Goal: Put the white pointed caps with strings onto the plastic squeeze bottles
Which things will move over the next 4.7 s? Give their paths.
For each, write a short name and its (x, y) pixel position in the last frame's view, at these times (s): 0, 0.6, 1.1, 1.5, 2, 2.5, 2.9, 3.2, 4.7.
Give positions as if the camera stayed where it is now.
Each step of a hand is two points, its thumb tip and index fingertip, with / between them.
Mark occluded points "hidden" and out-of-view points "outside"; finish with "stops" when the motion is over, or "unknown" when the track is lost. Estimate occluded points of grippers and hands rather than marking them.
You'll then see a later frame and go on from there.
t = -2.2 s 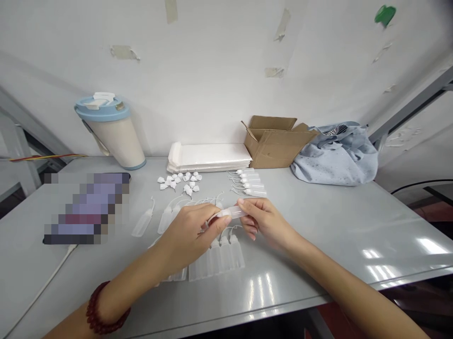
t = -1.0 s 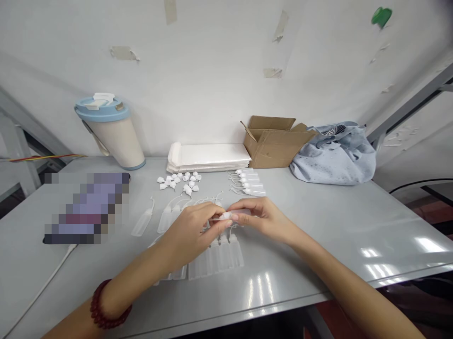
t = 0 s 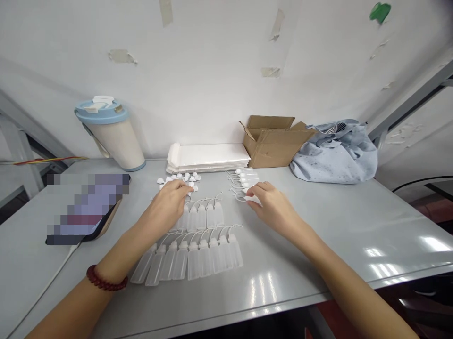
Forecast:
translucent squeeze bottle: (236, 251) (236, 253) (240, 247) (237, 235) (232, 226) (229, 223) (229, 228) (230, 229) (230, 232)
white pointed cap: hidden hidden hidden hidden (191, 188) (218, 204) (221, 213) (222, 215) (220, 218)
left hand: (183, 193)/(194, 191) (181, 197)/(194, 197) (178, 204)/(194, 200) (184, 191)/(193, 191) (189, 191)/(197, 190) (221, 202)/(223, 202) (227, 212)/(229, 224) (225, 213)/(228, 224) (224, 214)/(227, 206)
right hand: (250, 202)/(248, 200) (239, 264)/(232, 261) (241, 257)/(236, 262) (236, 241)/(231, 243) (233, 235)/(229, 239) (236, 231)/(229, 238) (238, 242)/(231, 250) (237, 238)/(234, 245) (234, 239)/(244, 232)

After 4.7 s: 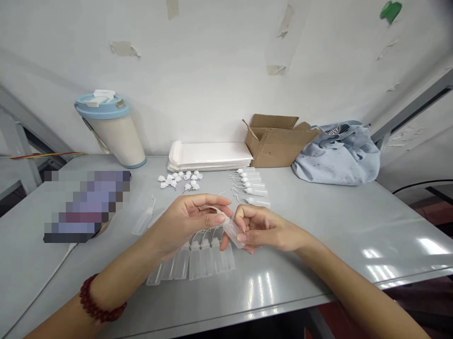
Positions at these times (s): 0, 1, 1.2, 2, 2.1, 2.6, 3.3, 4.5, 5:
translucent squeeze bottle: (234, 233) (233, 220) (233, 214) (235, 214) (235, 215) (237, 214) (237, 212) stops
white pointed cap: (224, 218) (222, 209) (219, 207) (224, 214) (224, 215) (224, 215) (223, 213) (226, 216) (226, 215)
left hand: (228, 214)/(230, 206) (229, 209)/(227, 208) (228, 207)/(223, 205) (230, 211)/(222, 235) (231, 214)/(224, 234) (231, 219)/(232, 220) (229, 208)/(222, 237) (229, 214)/(218, 242) (228, 217)/(218, 239)
right hand: (238, 239)/(248, 232) (236, 229)/(243, 219) (233, 222)/(239, 210) (238, 209)/(239, 210) (238, 207)/(242, 210) (239, 202)/(245, 208) (236, 215)/(232, 210) (240, 210)/(234, 216) (242, 210)/(237, 220)

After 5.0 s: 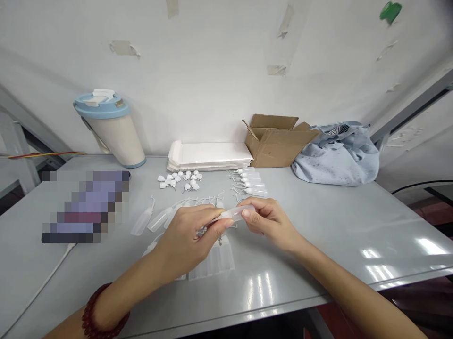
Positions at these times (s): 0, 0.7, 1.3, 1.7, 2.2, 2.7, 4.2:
translucent squeeze bottle: (240, 213) (257, 182) (258, 182) (256, 179) (258, 187) stops
translucent squeeze bottle: hidden (221, 214) (221, 214) (221, 214) (221, 214) (223, 212) (226, 206)
white pointed cap: (226, 216) (243, 180) (245, 180) (245, 179) (247, 186) (247, 186) hidden
white pointed cap: hidden hidden hidden hidden hidden (188, 189) (215, 202)
left hand: (228, 217)/(218, 240) (194, 187)/(198, 189) (189, 189)/(192, 193) (185, 190)/(190, 193) (183, 192)/(191, 194) (185, 192)/(190, 196) (218, 201)/(215, 200)
right hand: (242, 210)/(236, 220) (254, 182)/(251, 182) (260, 185)/(255, 179) (258, 184)/(253, 180) (239, 215)/(221, 214) (242, 219)/(218, 219) (234, 206)/(236, 208)

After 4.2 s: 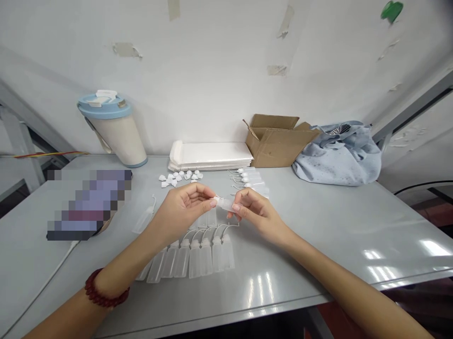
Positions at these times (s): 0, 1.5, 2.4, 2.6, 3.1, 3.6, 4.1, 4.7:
white pointed cap: (215, 201) (218, 203) (220, 207) (221, 207) (220, 207) (221, 204) (221, 209) (224, 211)
left hand: (219, 200)/(216, 199) (221, 202)/(220, 209) (227, 210)/(225, 210) (224, 205)/(219, 221) (222, 209)/(221, 220) (223, 204)/(220, 223) (226, 207)/(219, 229) (227, 211)/(223, 228)
right hand: (234, 205)/(236, 207) (236, 202)/(240, 206) (238, 198)/(241, 205) (238, 199)/(240, 205) (238, 202)/(235, 208) (237, 200)/(233, 202) (235, 204)/(235, 212) (237, 198)/(243, 215)

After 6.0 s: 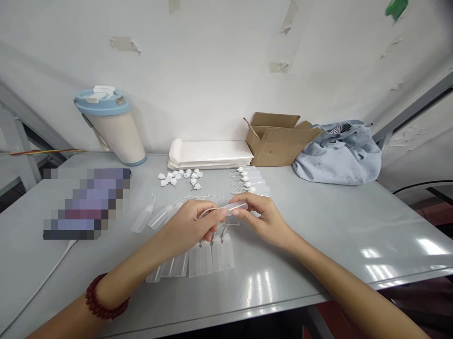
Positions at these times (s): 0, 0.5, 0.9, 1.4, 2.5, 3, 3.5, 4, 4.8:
translucent squeeze bottle: (236, 207) (237, 207) (236, 208) (234, 211) (235, 205) (258, 173) stops
white pointed cap: (224, 210) (225, 210) (224, 211) (225, 212) (227, 206) (246, 172) stops
left hand: (228, 209)/(218, 230) (228, 209)/(218, 230) (227, 210)/(217, 231) (229, 212)/(211, 235) (219, 210)/(222, 211) (197, 193)/(205, 189) (197, 194)/(201, 201) (193, 191)/(201, 188) (205, 195)/(210, 191)
right hand: (232, 210)/(229, 207) (232, 210)/(229, 208) (233, 209)/(229, 208) (235, 206)/(234, 217) (240, 194)/(251, 213) (263, 174)/(260, 168) (264, 175)/(256, 171) (242, 205)/(241, 211) (235, 259)/(228, 263)

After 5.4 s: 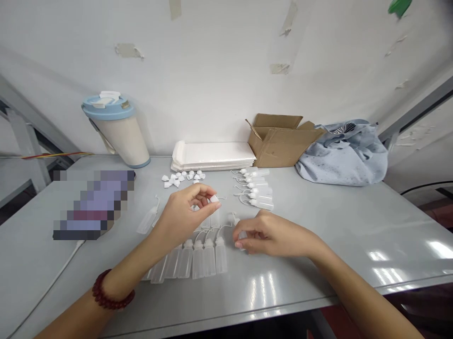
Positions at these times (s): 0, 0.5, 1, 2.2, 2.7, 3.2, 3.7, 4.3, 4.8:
translucent squeeze bottle: (239, 234) (237, 213) (231, 223) (241, 212) (239, 207) (241, 209) (241, 213) (240, 220) (254, 185)
white pointed cap: (214, 199) (218, 201) (222, 209) (225, 210) (225, 210) (227, 213) (228, 215) (231, 225) (243, 183)
left hand: (220, 202)/(215, 198) (221, 200)/(224, 204) (225, 203)/(221, 221) (230, 214)/(231, 216) (228, 204)/(225, 229) (230, 215)/(228, 221) (234, 214)/(228, 239) (233, 227)/(226, 241) (159, 169)/(165, 170)
right hand: (240, 245)/(236, 250) (236, 230)/(230, 230) (244, 236)/(234, 245) (245, 207)/(247, 213) (240, 207)/(237, 204) (243, 206)/(243, 211) (240, 214)/(241, 217) (240, 205)/(247, 226) (257, 185)/(248, 184)

